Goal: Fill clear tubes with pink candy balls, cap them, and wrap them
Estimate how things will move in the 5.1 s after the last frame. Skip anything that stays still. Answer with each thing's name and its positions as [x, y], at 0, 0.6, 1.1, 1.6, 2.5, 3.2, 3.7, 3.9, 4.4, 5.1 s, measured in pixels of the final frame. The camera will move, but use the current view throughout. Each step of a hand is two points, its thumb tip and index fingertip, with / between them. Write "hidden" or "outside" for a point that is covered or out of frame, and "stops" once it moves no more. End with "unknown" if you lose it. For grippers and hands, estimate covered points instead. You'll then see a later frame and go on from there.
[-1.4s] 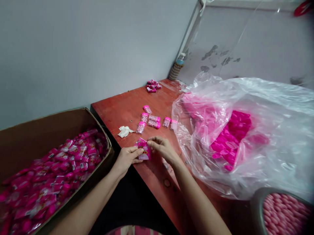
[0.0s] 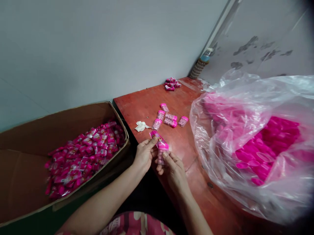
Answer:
pink-capped candy tube: [162, 153] [164, 153] [161, 145] hidden hidden hidden hidden hidden hidden hidden
pink-capped candy tube: [183, 121] [183, 121] [183, 121] [183, 121] [183, 121] [184, 124] [163, 148] [162, 148] [162, 145] [160, 145]
pink printed wrapper sleeve: [156, 141] [156, 141] [156, 141] [156, 141] [160, 144] [151, 136] [154, 136] [156, 135] [159, 135] [159, 140]
left hand: [158, 138]/[157, 142] [167, 147]/[165, 153] [164, 147]/[164, 150] [151, 143]/[149, 135] [160, 144]/[161, 144] [150, 133]/[150, 135] [156, 134]/[156, 137] [157, 135]/[158, 139] [165, 140]/[164, 145] [163, 145]/[163, 152]
right hand: [164, 153]/[160, 156] [164, 155]/[161, 157] [166, 155]/[168, 151] [169, 149]/[168, 151] [163, 142]/[165, 138] [181, 124]/[180, 129] [163, 149]/[162, 150] [163, 151]/[162, 151] [163, 151]/[162, 151] [164, 151]/[165, 150]

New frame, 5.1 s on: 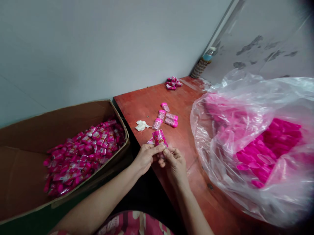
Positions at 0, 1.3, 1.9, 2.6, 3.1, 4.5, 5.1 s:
pink-capped candy tube: [158, 123] [158, 123] [158, 123] [166, 126] [159, 149] [156, 148] [155, 145]
pink printed wrapper sleeve: [158, 143] [158, 143] [154, 146] [145, 138] [152, 136] [152, 135] [153, 141]
left hand: [164, 146]/[164, 152] [154, 141]/[157, 139] [156, 145]/[154, 150] [142, 133]/[142, 134] [153, 136]/[153, 137] [156, 141]/[157, 145] [158, 147]/[157, 152]
right hand: [164, 151]/[165, 150] [165, 146]/[164, 146] [158, 136]/[159, 134] [166, 130]/[166, 131] [159, 149]/[156, 153] [160, 154]/[159, 147] [158, 155]/[160, 150]

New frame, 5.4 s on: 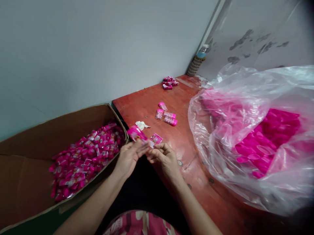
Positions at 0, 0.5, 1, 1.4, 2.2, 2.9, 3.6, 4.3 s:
pink-capped candy tube: [170, 121] [170, 121] [170, 121] [170, 121] [172, 129] [162, 148] [164, 148] [163, 145]
pink printed wrapper sleeve: [156, 139] [156, 139] [161, 140] [157, 142] [147, 137] [155, 135] [160, 135] [160, 138]
left hand: [139, 140]/[144, 142] [154, 142]/[156, 137] [157, 144]/[159, 138] [159, 143]/[159, 145] [147, 137]/[147, 137] [154, 135]/[155, 138] [163, 140]/[163, 143] [165, 146]/[166, 151]
right hand: [154, 149]/[156, 147] [164, 148]/[165, 150] [164, 139]/[167, 135] [165, 126]/[166, 122] [168, 130]/[177, 128] [160, 151]/[159, 154] [163, 152]/[160, 156] [164, 152]/[161, 158]

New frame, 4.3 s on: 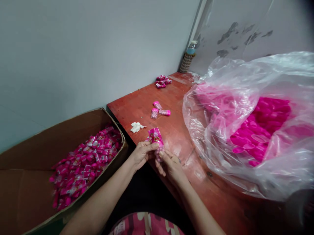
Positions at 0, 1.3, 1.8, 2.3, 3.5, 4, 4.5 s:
pink-capped candy tube: [158, 144] hidden hidden [116, 131] hidden hidden hidden
pink printed wrapper sleeve: [156, 138] hidden hidden [111, 130] hidden hidden hidden

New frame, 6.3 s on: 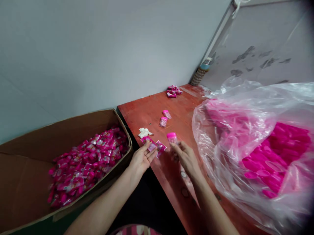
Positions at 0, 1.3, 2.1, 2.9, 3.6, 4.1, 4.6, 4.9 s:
pink-capped candy tube: [173, 141] [163, 155] [165, 152] [158, 151] hidden hidden hidden hidden
pink printed wrapper sleeve: [149, 143] [160, 142] [164, 145] [157, 147] hidden hidden hidden hidden
pink printed wrapper sleeve: [160, 148] [160, 148] [160, 148] [160, 148] [160, 148] [163, 148] [157, 152] [151, 147]
left hand: [149, 142]/[150, 143] [163, 145]/[163, 146] [168, 152]/[170, 157] [162, 153]/[162, 157] [158, 152]/[158, 143] [160, 152]/[162, 145] [158, 150]/[157, 155] [151, 145]/[150, 148]
right hand: [173, 143]/[172, 148] [164, 161]/[163, 162] [165, 162]/[163, 164] [166, 162]/[166, 159] [169, 155]/[169, 158] [166, 149]/[168, 145] [163, 127]/[165, 130] [161, 122]/[164, 123]

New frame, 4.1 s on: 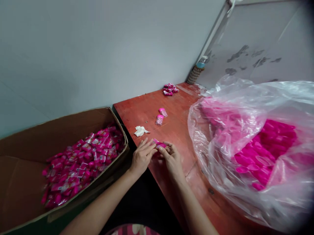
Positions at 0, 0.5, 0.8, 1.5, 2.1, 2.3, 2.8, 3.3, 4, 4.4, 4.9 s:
pink-capped candy tube: [159, 119] [159, 119] [160, 117] [158, 152] [161, 156] [160, 156] [157, 151] hidden hidden hidden hidden
pink-capped candy tube: [163, 112] [163, 112] [163, 112] [163, 112] [163, 112] [163, 112] [163, 112] [163, 112] [163, 112] [163, 112] [166, 119]
pink printed wrapper sleeve: [159, 146] [153, 150] [147, 146] [149, 140] [157, 141] [158, 141] [154, 143] hidden hidden hidden hidden
pink printed wrapper sleeve: hidden hidden [155, 146] [155, 146] [155, 146] [155, 146] [155, 146] [155, 146] [158, 146] [151, 148] [146, 143]
left hand: [156, 150]/[158, 143] [154, 148]/[153, 153] [147, 143]/[147, 146] [148, 138]/[149, 140] [161, 145]/[160, 151] [162, 147]/[160, 152] [158, 147]/[157, 152] [149, 146]/[146, 138] [158, 151]/[156, 142] [154, 147]/[152, 152] [147, 138]/[147, 141]
right hand: [161, 147]/[164, 143] [159, 125]/[161, 128] [157, 120]/[161, 121] [161, 155]/[157, 159] [163, 158]/[160, 158] [163, 157]/[158, 160] [162, 159]/[162, 154] [168, 153]/[167, 153] [162, 144]/[164, 140] [161, 121]/[162, 122] [165, 121]/[165, 126]

